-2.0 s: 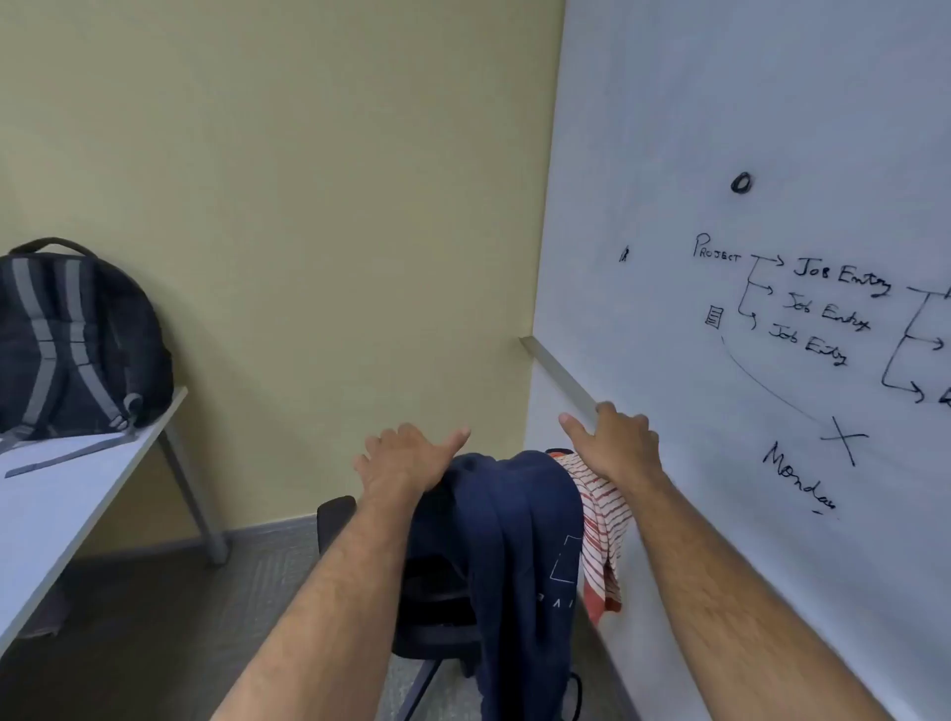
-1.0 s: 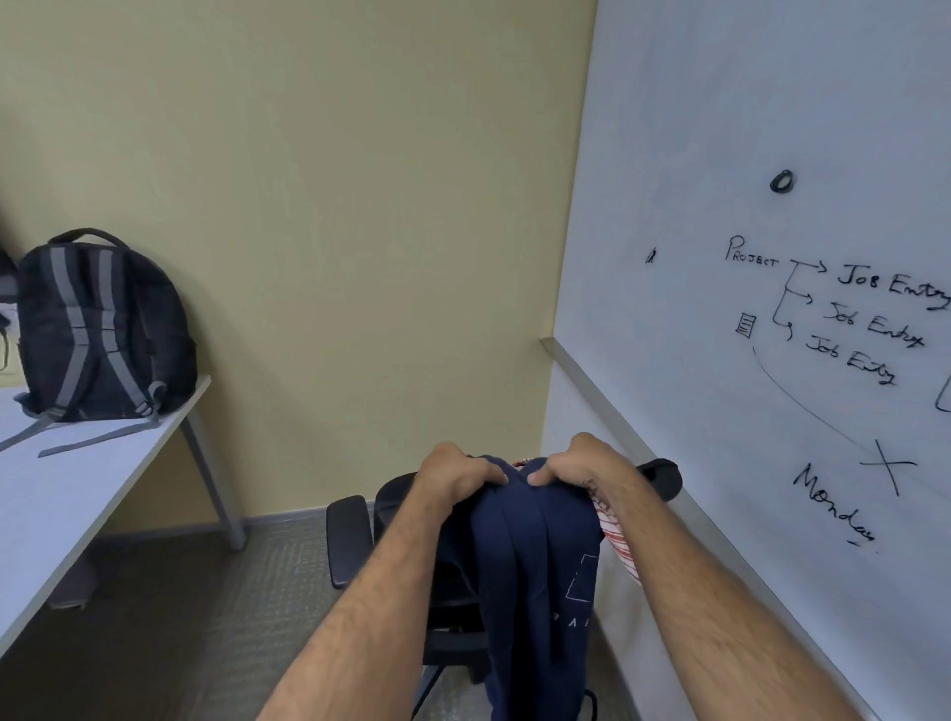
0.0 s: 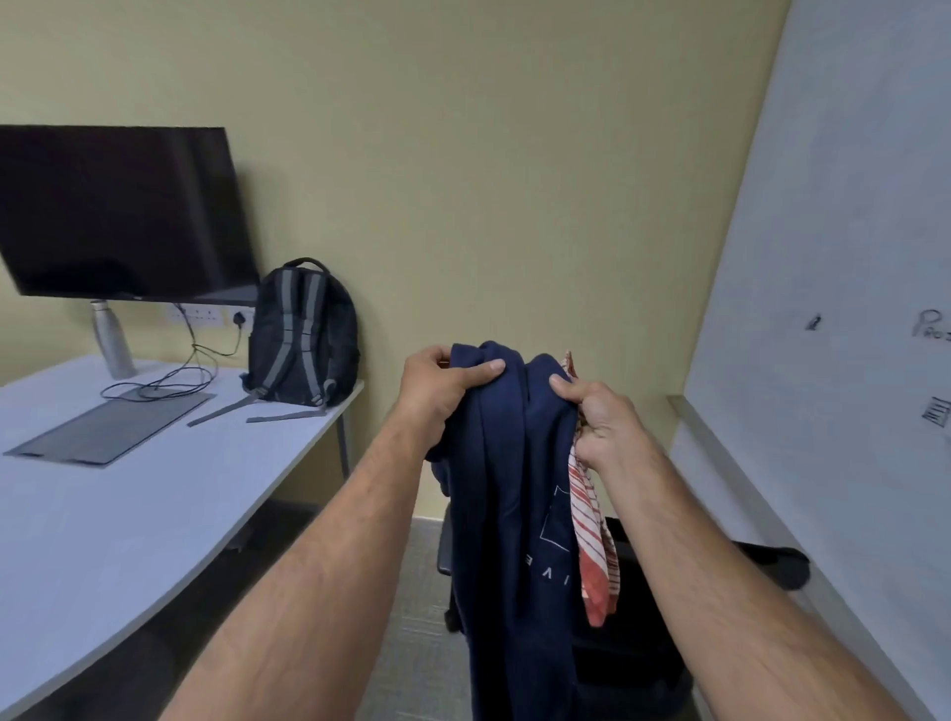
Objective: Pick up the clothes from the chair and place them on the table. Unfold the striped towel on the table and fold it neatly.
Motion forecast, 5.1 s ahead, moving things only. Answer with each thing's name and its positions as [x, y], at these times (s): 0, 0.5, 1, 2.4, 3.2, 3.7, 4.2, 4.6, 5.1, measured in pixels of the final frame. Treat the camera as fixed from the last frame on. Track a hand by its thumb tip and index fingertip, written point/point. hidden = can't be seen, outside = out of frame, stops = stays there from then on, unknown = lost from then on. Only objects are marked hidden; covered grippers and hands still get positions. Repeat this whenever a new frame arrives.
dark blue hoodie: [513, 505] [303, 477] [97, 430] outside outside outside outside outside outside
red and cream striped towel: [591, 520] [370, 455] [141, 382] outside [21, 423] [23, 436] [20, 446] [11, 456] [40, 442]
left hand: [506, 365]/[475, 363] [285, 341]/[268, 347] [73, 322]/[57, 286] outside outside outside [0, 513]/outside outside [1, 433]/[8, 424]
right hand: [539, 388]/[541, 382] [360, 341]/[344, 336] [134, 300]/[126, 283] outside outside outside/[5, 435] outside/[8, 436] [5, 451]/[1, 446] [9, 439]/[21, 421]

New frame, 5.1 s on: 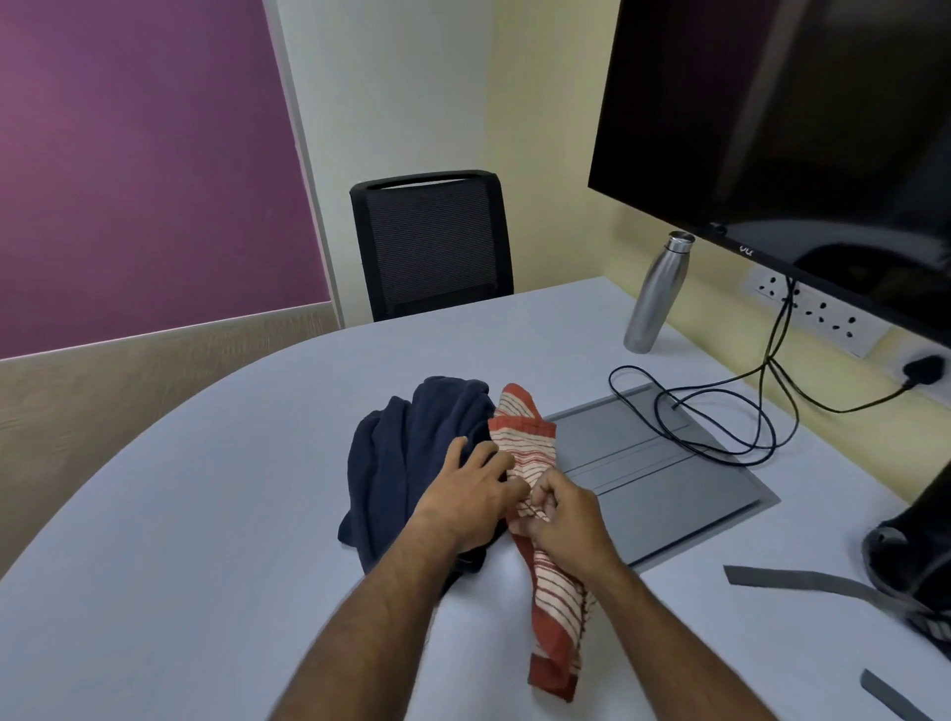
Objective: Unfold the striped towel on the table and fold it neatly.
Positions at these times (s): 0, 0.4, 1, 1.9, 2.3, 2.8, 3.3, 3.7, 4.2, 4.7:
red and cream striped towel: [541, 543] [569, 588] [590, 605] [699, 622] outside outside outside outside outside outside
left hand: [507, 504]/[521, 485] [530, 536]/[528, 529] [451, 552]/[468, 536] [487, 497]/[504, 501] [436, 618]/[434, 598] [332, 708]/[311, 645] outside outside outside/[370, 674] outside/[358, 669]
right hand: [512, 531]/[539, 511] [539, 558]/[560, 550] [708, 570]/[681, 555] [858, 679]/[857, 697] outside outside outside outside outside/[564, 665] outside/[577, 646]

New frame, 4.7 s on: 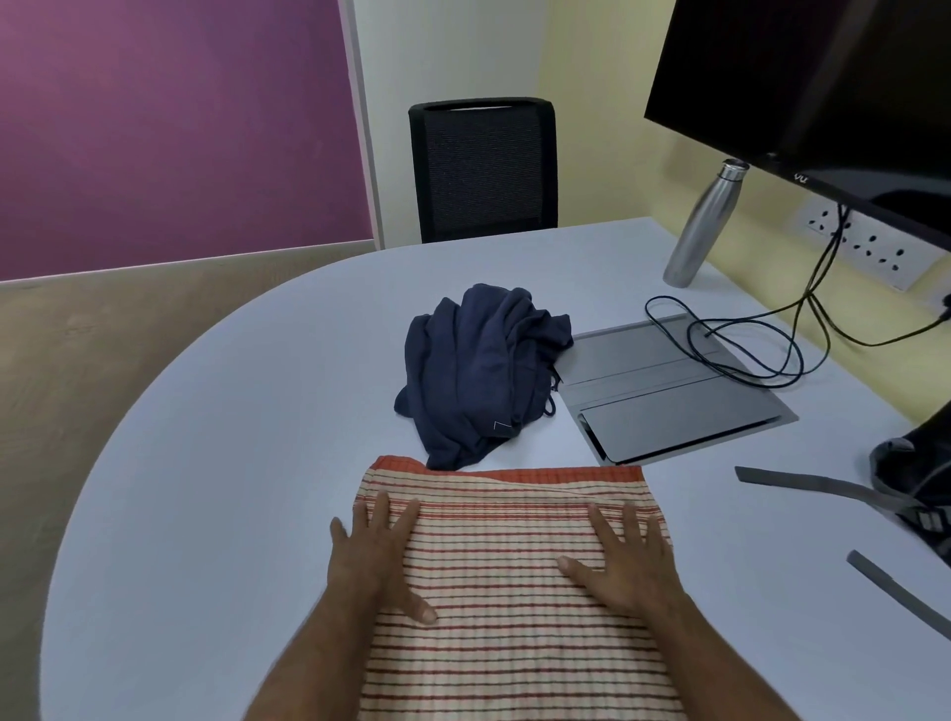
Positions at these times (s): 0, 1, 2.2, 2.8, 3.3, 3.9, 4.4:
red and cream striped towel: [511, 598] [521, 583] [522, 534] [524, 542] [521, 577] stops
left hand: [443, 607]/[412, 498] [412, 473]/[411, 453] [370, 397]/[375, 399] [363, 433]/[360, 434] [356, 584]/[357, 565] [351, 667]/[356, 663] [409, 605]/[397, 602]
right hand: [561, 556]/[596, 504] [633, 481]/[628, 467] [676, 396]/[666, 392] [699, 440]/[690, 433] [705, 580]/[696, 569] [705, 677]/[698, 668] [649, 617]/[661, 621]

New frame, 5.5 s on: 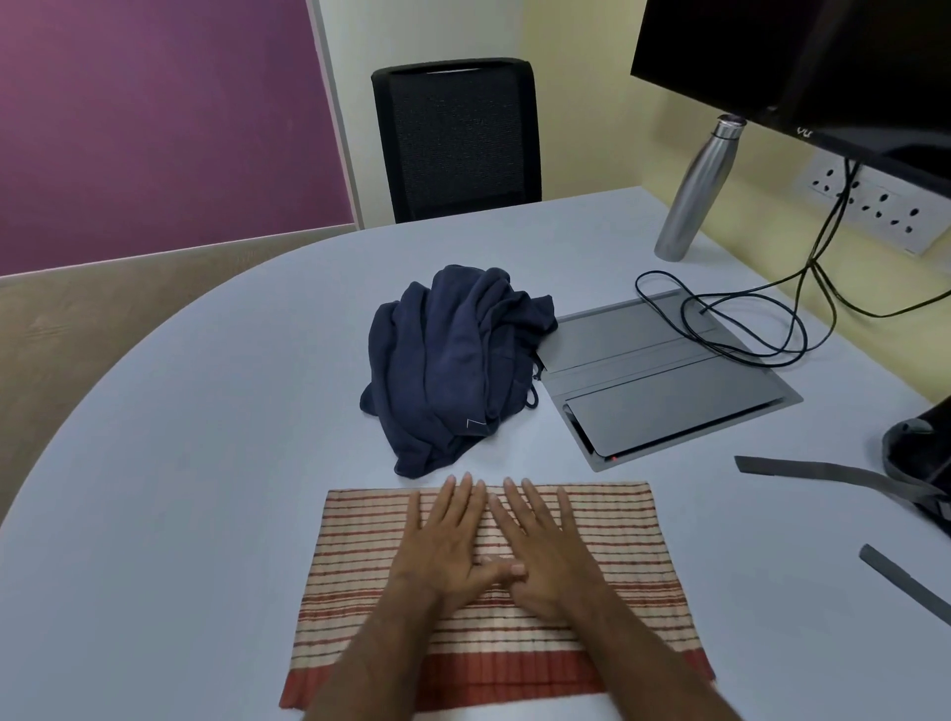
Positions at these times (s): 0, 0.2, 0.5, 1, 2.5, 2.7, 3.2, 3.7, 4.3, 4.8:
red and cream striped towel: [493, 587] [493, 587] [493, 587] [486, 586] [440, 601] [424, 609] [415, 598] [403, 595] [412, 592] [412, 592]
left hand: [516, 562]/[478, 478] [457, 562]/[416, 486] [413, 555]/[364, 490] [624, 607]/[649, 584] [569, 614]/[579, 608] [494, 611]/[508, 576] [347, 604]/[350, 570] [312, 617]/[307, 582] [368, 599]/[352, 534] [388, 638]/[351, 522]
right hand: [492, 564]/[499, 508] [538, 546]/[559, 481] [596, 534]/[619, 476] [636, 491]/[638, 470] [581, 469]/[562, 459] [520, 451]/[504, 444] [382, 461]/[359, 468] [353, 490]/[321, 491] [356, 558]/[368, 528] [421, 557]/[462, 487]

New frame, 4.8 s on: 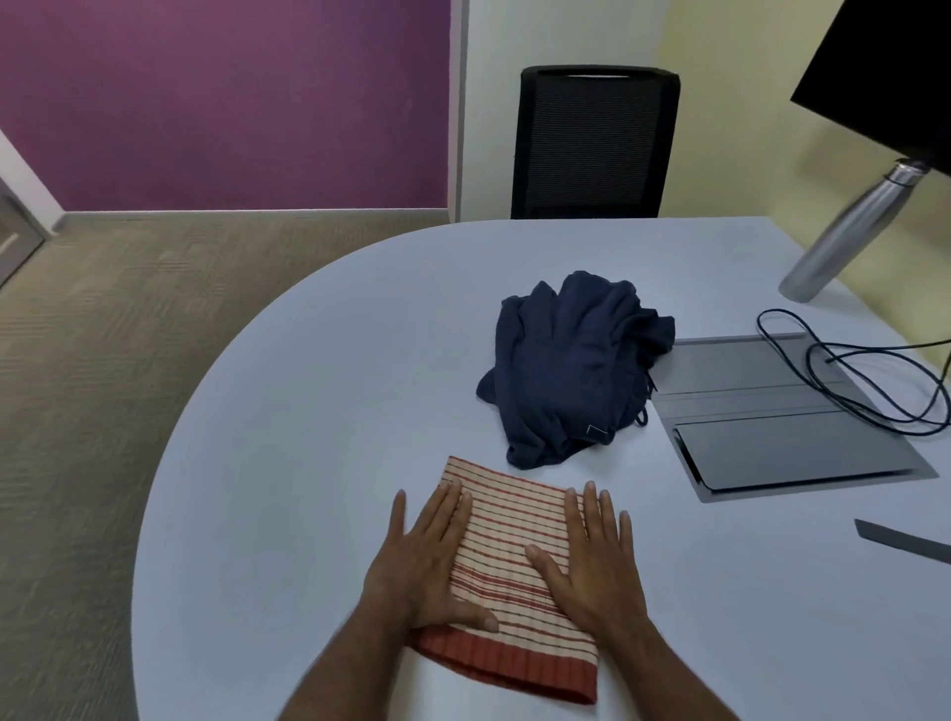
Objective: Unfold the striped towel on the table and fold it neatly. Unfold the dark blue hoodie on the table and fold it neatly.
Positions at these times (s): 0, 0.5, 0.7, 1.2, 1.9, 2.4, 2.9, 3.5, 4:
red and cream striped towel: [510, 575] [510, 575] [510, 573] [510, 583] [654, 630] outside outside outside outside
left hand: [498, 614]/[466, 498] [500, 533]/[467, 475] [472, 492]/[426, 465] [484, 534]/[437, 525] [601, 579]/[637, 547] [950, 707]/outside outside outside outside
right hand: [534, 546]/[572, 489] [543, 531]/[582, 480] [566, 513]/[610, 499] [561, 571]/[581, 565] [715, 654]/[721, 620] outside outside outside outside

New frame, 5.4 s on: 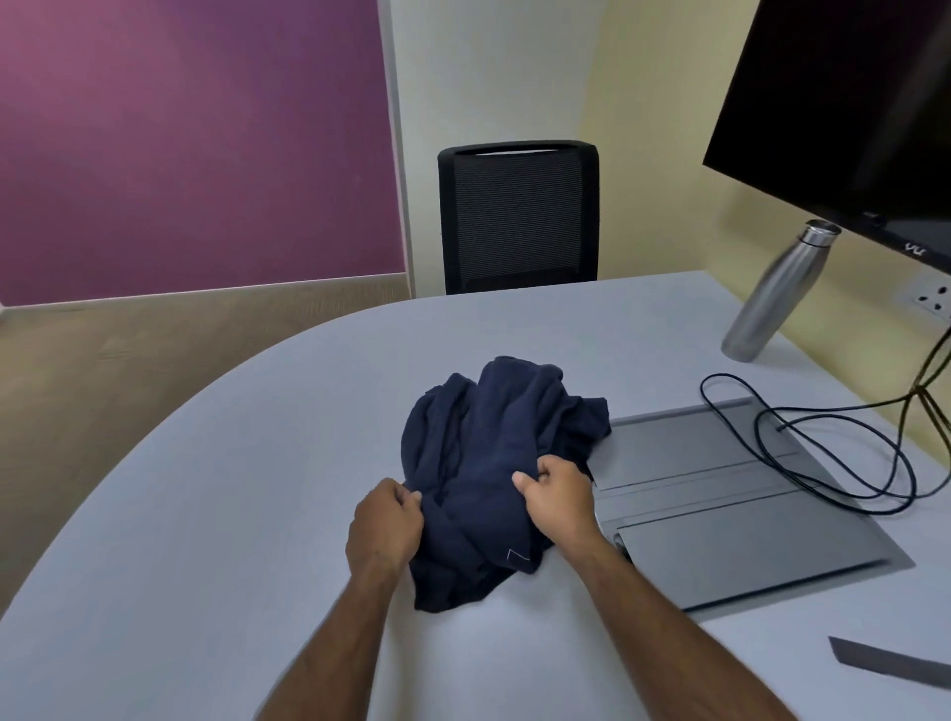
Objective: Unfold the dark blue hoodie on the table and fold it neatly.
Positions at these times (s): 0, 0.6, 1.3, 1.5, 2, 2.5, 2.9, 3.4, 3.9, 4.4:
dark blue hoodie: [487, 473] [489, 492] [494, 519] [488, 523] [482, 492] [477, 571] [483, 574] [464, 597] [498, 597] [505, 584]
left hand: [402, 487]/[401, 505] [350, 525]/[344, 540] [469, 560]/[426, 539] [437, 569]/[402, 553] [329, 575]/[340, 559] [407, 628]/[336, 647] [391, 513]/[369, 489] [209, 586]/[169, 566] [429, 461]/[409, 441] [455, 461]/[444, 462]
right hand: [522, 472]/[542, 491] [557, 580]/[594, 601] [522, 472]/[490, 443] [542, 469]/[545, 458] [629, 609]/[601, 569] [580, 654]/[632, 656] [564, 514]/[578, 455] [623, 589]/[618, 572] [646, 619]/[633, 568] [652, 602]/[644, 579]

